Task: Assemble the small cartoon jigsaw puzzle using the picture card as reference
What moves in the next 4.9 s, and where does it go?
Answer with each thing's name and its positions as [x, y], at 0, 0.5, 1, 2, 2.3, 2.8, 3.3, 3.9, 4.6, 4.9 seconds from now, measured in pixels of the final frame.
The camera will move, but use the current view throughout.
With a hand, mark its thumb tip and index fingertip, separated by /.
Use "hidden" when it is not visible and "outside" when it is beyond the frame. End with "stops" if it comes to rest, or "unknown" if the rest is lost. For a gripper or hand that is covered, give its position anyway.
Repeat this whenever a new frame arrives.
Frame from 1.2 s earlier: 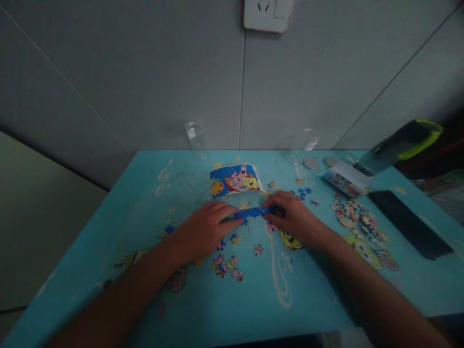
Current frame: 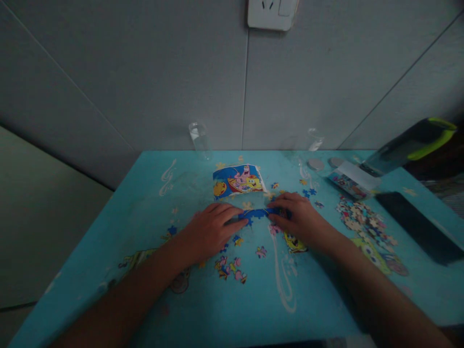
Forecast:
right hand: [272, 215]/[267, 208] [286, 203]/[275, 201] [286, 203]/[276, 202] [282, 216]/[266, 214] [285, 211]/[269, 211] [285, 211]/[270, 215] [286, 209]/[272, 214] [285, 210]/[273, 214] [288, 209]/[274, 210] [287, 208]/[273, 210]

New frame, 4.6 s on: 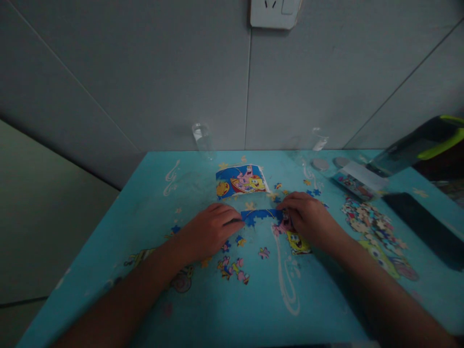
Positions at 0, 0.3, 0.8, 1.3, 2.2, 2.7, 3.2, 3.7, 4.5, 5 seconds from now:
left hand: [236, 230]/[246, 225] [235, 230]/[246, 225] [235, 230]/[245, 225] [235, 229]/[247, 222] [218, 209]/[229, 204] [220, 212]/[232, 207] [225, 218]/[236, 214] [224, 224]/[237, 220] [202, 200]/[216, 194] [185, 187]/[199, 182]
right hand: [291, 210]/[277, 211] [290, 209]/[276, 211] [290, 209]/[277, 211] [294, 207]/[278, 208] [267, 239]/[256, 238] [272, 233]/[265, 233] [262, 235]/[254, 234] [263, 230]/[263, 234] [263, 236]/[255, 235] [263, 237]/[256, 233]

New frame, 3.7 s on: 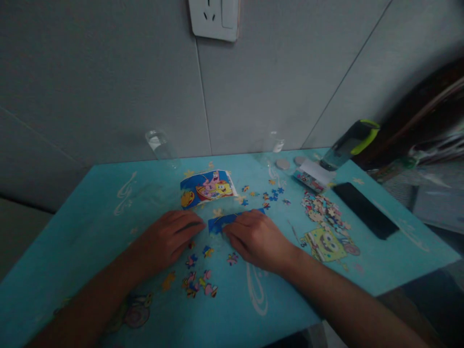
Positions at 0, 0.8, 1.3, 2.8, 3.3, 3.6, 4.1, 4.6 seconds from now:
left hand: [190, 236]/[205, 230] [162, 214]/[178, 206] [140, 203]/[158, 194] [157, 207]/[172, 200] stops
right hand: [229, 236]/[231, 239] [230, 242]/[223, 242] [230, 242]/[224, 240] [232, 237]/[227, 236] [227, 262]/[220, 264] [212, 280]/[205, 278] [216, 281]/[213, 282] [217, 282]/[216, 279]

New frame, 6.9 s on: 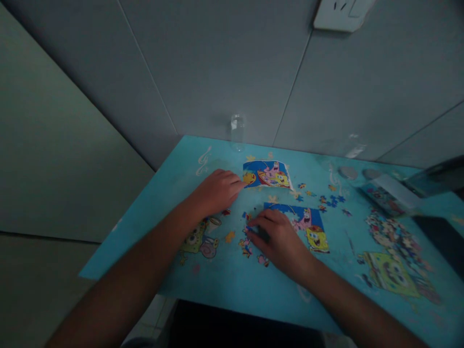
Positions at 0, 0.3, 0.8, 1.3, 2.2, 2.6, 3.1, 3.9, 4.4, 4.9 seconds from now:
blue puzzle piece with pink patch: [246, 230] [247, 234] [300, 207] [297, 216] [298, 217] [297, 218] [302, 216] [293, 214] stops
left hand: [238, 190]/[244, 188] [249, 202]/[254, 200] [266, 215]/[275, 212] [281, 229]/[292, 225] [283, 232]/[297, 224] [283, 232]/[297, 224] [281, 230]/[293, 224] [262, 214]/[267, 213] [256, 213]/[268, 211] [257, 215]/[268, 214]
right hand: [250, 233]/[247, 228] [247, 238]/[247, 235] [304, 211]/[296, 211] [296, 212]/[291, 216] [302, 222]/[296, 222] [302, 223]/[295, 224] [310, 222]/[299, 217] [304, 222]/[293, 219] [323, 211]/[316, 212] [312, 219]/[302, 216]

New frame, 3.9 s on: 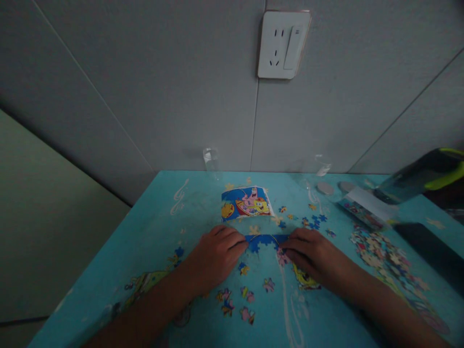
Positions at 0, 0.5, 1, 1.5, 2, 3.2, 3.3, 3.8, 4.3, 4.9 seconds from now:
pink and blue puzzle piece: [269, 284] [269, 284] [269, 284] [269, 284] [269, 284] [269, 284] [269, 284] [269, 287] [271, 284] [275, 253]
left hand: [243, 251]/[250, 247] [237, 251]/[251, 245] [238, 252]/[251, 248] [236, 254]/[255, 250] [236, 251]/[250, 247] [234, 248]/[245, 241] [234, 249]/[243, 243] [242, 274]/[241, 270] [245, 272]/[241, 266] [248, 274]/[241, 266]
right hand: [290, 253]/[279, 250] [307, 236]/[301, 238] [298, 246]/[288, 244] [307, 271]/[289, 250] [289, 263]/[278, 242] [288, 258]/[279, 250] [288, 258]/[278, 251] [274, 295]/[269, 289] [277, 291]/[275, 286] [285, 255]/[278, 252]

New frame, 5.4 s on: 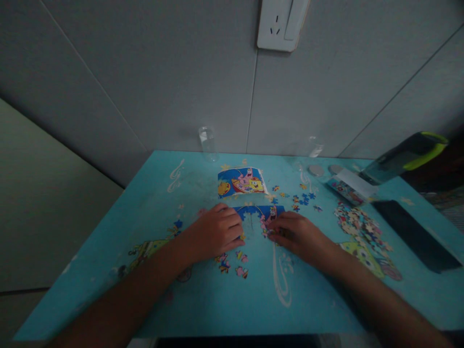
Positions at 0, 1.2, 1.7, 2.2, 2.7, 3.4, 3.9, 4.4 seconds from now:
pink and blue puzzle piece: [268, 231] [269, 223] [266, 236] hidden hidden hidden [260, 242] [260, 242]
pink and green puzzle piece: [241, 273] [241, 273] [241, 273] [241, 273] [241, 282] [256, 243] [274, 228] [273, 225]
left hand: [244, 243]/[236, 236] [241, 241]/[236, 236] [240, 236]/[239, 233] [231, 214]/[234, 210] [237, 223]/[239, 220] [237, 223]/[242, 218] stops
right hand: [271, 235]/[267, 231] [275, 226]/[272, 224] [271, 239]/[269, 238] [252, 275]/[247, 270] [248, 290]/[244, 289] [265, 251]/[254, 245] [278, 235]/[272, 230] [277, 232]/[272, 228]

